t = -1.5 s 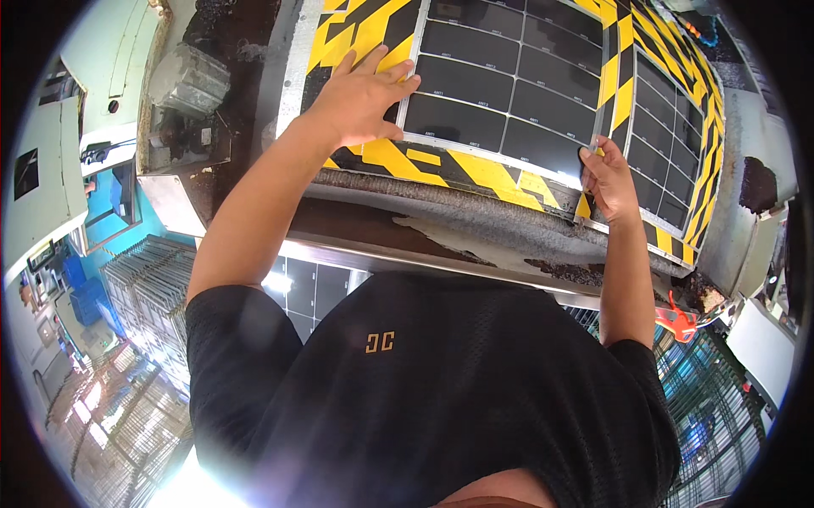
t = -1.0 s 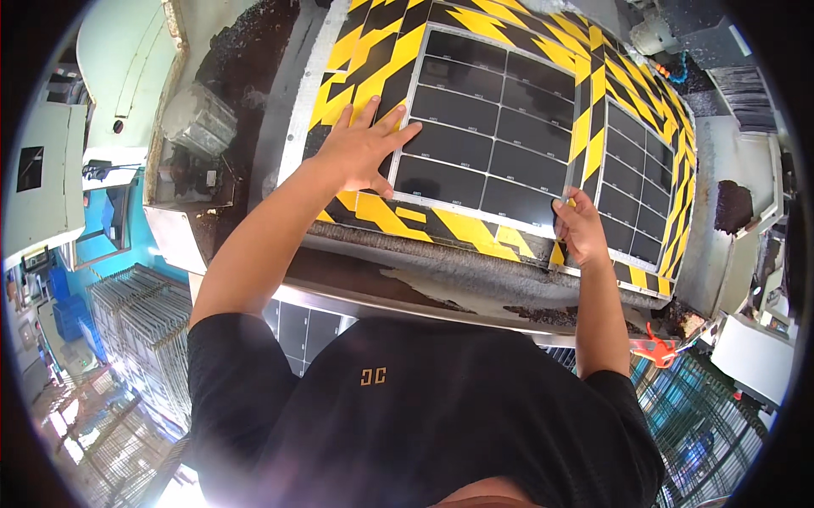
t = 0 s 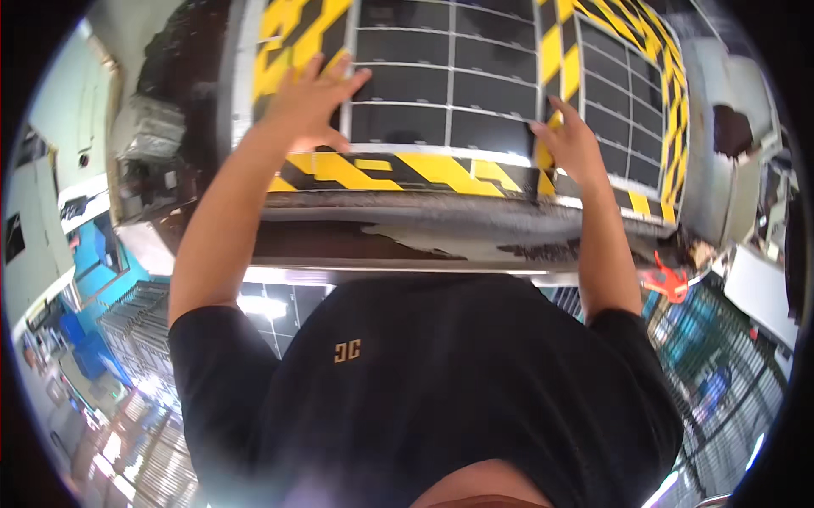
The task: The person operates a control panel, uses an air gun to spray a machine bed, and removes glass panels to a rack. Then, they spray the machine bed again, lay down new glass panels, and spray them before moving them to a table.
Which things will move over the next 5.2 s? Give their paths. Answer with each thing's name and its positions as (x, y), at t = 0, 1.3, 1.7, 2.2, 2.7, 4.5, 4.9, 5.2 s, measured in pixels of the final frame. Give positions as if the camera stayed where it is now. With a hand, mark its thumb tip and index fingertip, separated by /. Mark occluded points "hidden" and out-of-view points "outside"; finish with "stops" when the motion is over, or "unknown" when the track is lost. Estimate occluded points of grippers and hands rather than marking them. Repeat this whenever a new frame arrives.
black eight-panel glass sheet: (631, 97) (631, 97) (631, 97) (625, 109) (610, 106) (627, 106) stops
left hand: (336, 142)/(366, 71) (471, 117)/(480, 84) (550, 150)/(570, 113) (550, 153)/(565, 117) unknown
right hand: (535, 125)/(554, 101) (715, 204)/(722, 179) (687, 169)/(670, 159) (660, 164)/(655, 161) (652, 164)/(653, 165) stops

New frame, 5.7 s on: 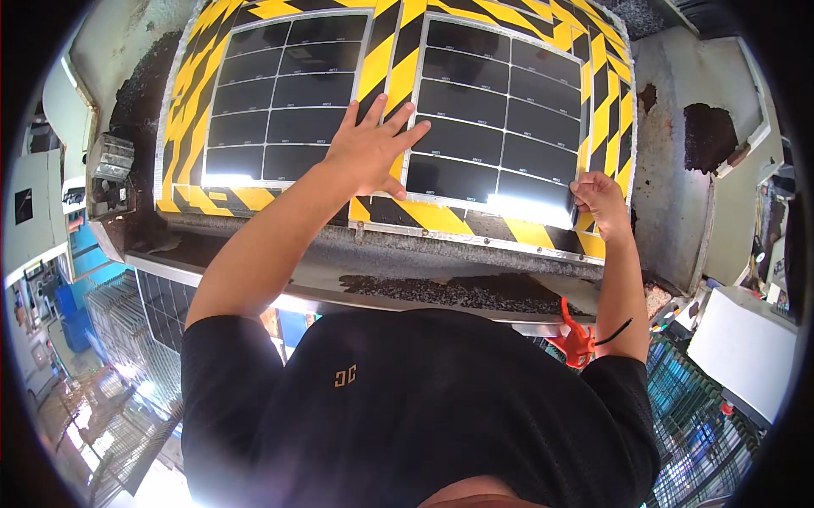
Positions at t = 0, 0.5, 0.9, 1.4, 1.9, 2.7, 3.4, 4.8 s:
black eight-panel glass sheet: (507, 98) (505, 114) (506, 113) (509, 115) (515, 116) (507, 97) (507, 97) hidden
left hand: (396, 194)/(425, 123) (391, 185)/(424, 121) (383, 191)/(423, 122) (392, 175)/(428, 121) (391, 177)/(435, 121) (409, 172)/(423, 114) (345, 394)/(366, 373) (461, 477)/(461, 475)
right hand: (572, 183)/(578, 184) (563, 180)/(580, 191) (558, 185)/(579, 197) (562, 185)/(583, 196) (566, 190)/(582, 203) (636, 303)/(659, 312) (438, 399)/(431, 395) (405, 490)/(402, 487)

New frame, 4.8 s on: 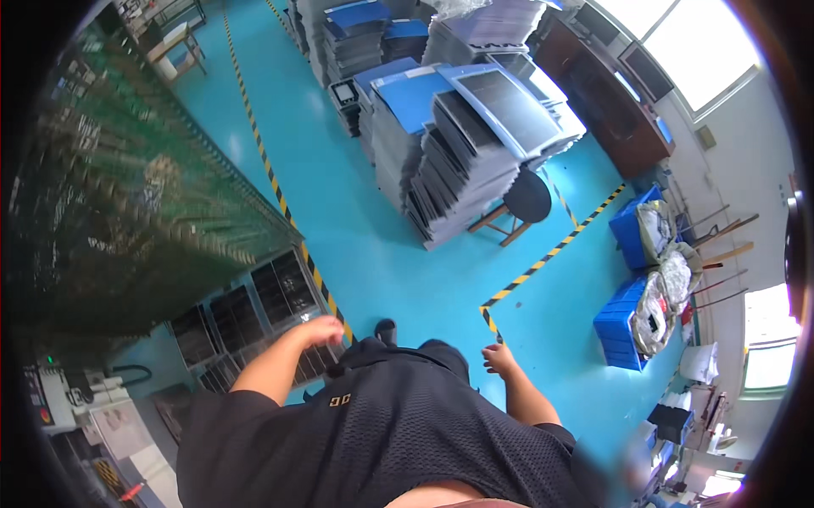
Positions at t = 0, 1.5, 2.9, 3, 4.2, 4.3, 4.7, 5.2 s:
white paper sheet: hidden (146, 170) (141, 196) (140, 200) (133, 235) (133, 235) (133, 235) hidden
blue sheet: hidden (134, 197) (134, 197) (134, 197) (109, 192) (106, 192) (106, 192) hidden
orange air gun: hidden (72, 146) (72, 146) (72, 146) (58, 149) (49, 156) (61, 165) (44, 183)
left hand: (342, 334)/(341, 335) (244, 148)/(247, 156) (165, 197)/(165, 195) (168, 197)/(168, 196) (108, 206)/(113, 213) (88, 211)/(90, 216) (65, 230)/(64, 236) (67, 255)/(63, 268)
right hand: (480, 350)/(482, 350) (294, 42)/(297, 51) (131, 109)/(135, 108) (132, 110)/(135, 108) (59, 152)/(62, 154) (52, 156)/(54, 160) (61, 160)/(59, 163) (45, 179)/(45, 178)

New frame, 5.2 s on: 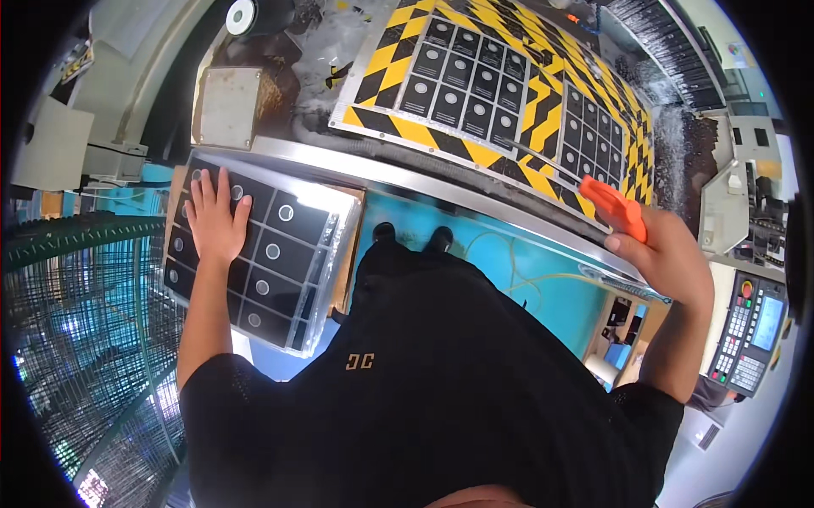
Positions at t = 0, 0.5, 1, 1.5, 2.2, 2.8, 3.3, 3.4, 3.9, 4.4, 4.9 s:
orange air gun: (614, 207) (567, 156) (624, 161) (519, 140) (495, 91) (512, 134) (562, 164) (553, 172) (508, 184) (573, 214) (582, 133)
right hand: (609, 238)/(622, 229) (572, 182)/(598, 181) (617, 184)/(636, 181) (519, 167)/(540, 161) (493, 109)/(513, 110) (506, 155)/(519, 149) (553, 175)/(564, 173) (552, 187)/(564, 183) (514, 206)/(532, 197) (576, 233)/(589, 226) (573, 140)/(581, 137)

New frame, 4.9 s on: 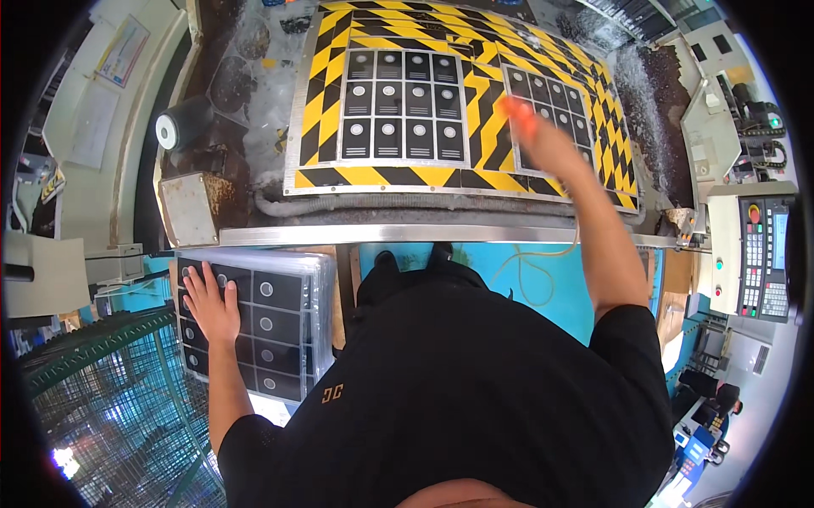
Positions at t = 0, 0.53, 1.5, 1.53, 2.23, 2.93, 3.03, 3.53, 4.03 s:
orange air gun: (519, 116) (388, 80) (480, 200) (491, 197) (552, 229) (590, 223) (604, 260) (568, 367) (576, 353)
twelve-panel glass sheet with circles: (403, 102) (403, 102) (403, 102) (403, 102) (396, 100) (413, 127) (424, 132) (444, 287) (428, 338)
right hand: (510, 127)/(520, 120) (393, 90)/(403, 89) (485, 222)/(499, 207) (494, 219)/(508, 205) (537, 251)/(555, 249) (574, 234)/(567, 243) (588, 269)/(575, 274) (546, 371)/(555, 349) (560, 360)/(564, 347)

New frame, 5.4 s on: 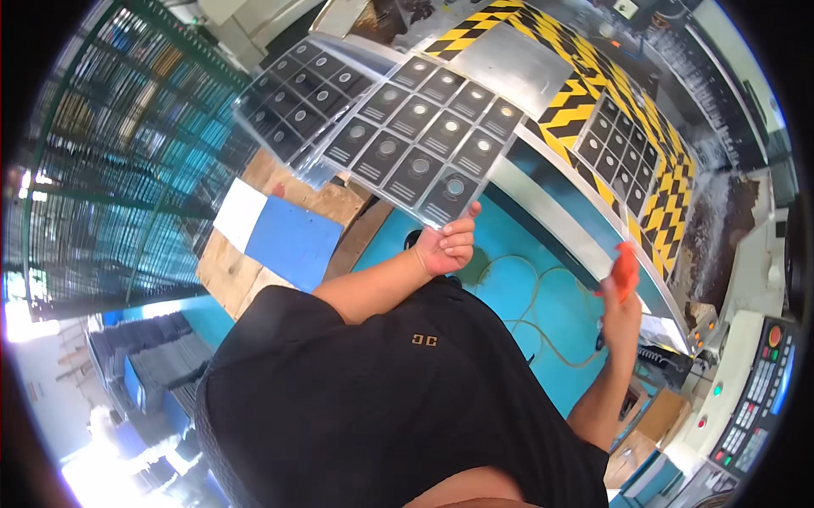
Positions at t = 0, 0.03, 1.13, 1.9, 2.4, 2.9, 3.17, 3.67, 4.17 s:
orange air gun: (623, 271) (609, 274) (648, 255) stops
twelve-panel glass sheet with circles: (427, 130) (421, 131) (515, 139) (516, 174) (455, 162) (255, 287) (230, 345) (245, 362) (236, 345)
clear grid-shaped offcut frame: hidden hidden hidden hidden (548, 76) (469, 213) (442, 258) hidden hidden
left hand: (453, 208)/(472, 203) (454, 208)/(473, 204) (419, 173)/(429, 160) (437, 208)/(446, 184) (376, 198)/(378, 172) (234, 327)/(238, 303) (215, 364)/(218, 347) (214, 388)/(213, 371) (213, 377)/(210, 360)
right hand: (600, 285)/(608, 264) (589, 292)/(596, 266) (616, 230)/(644, 216) (470, 204)/(473, 198) (616, 21)/(614, 12) unknown

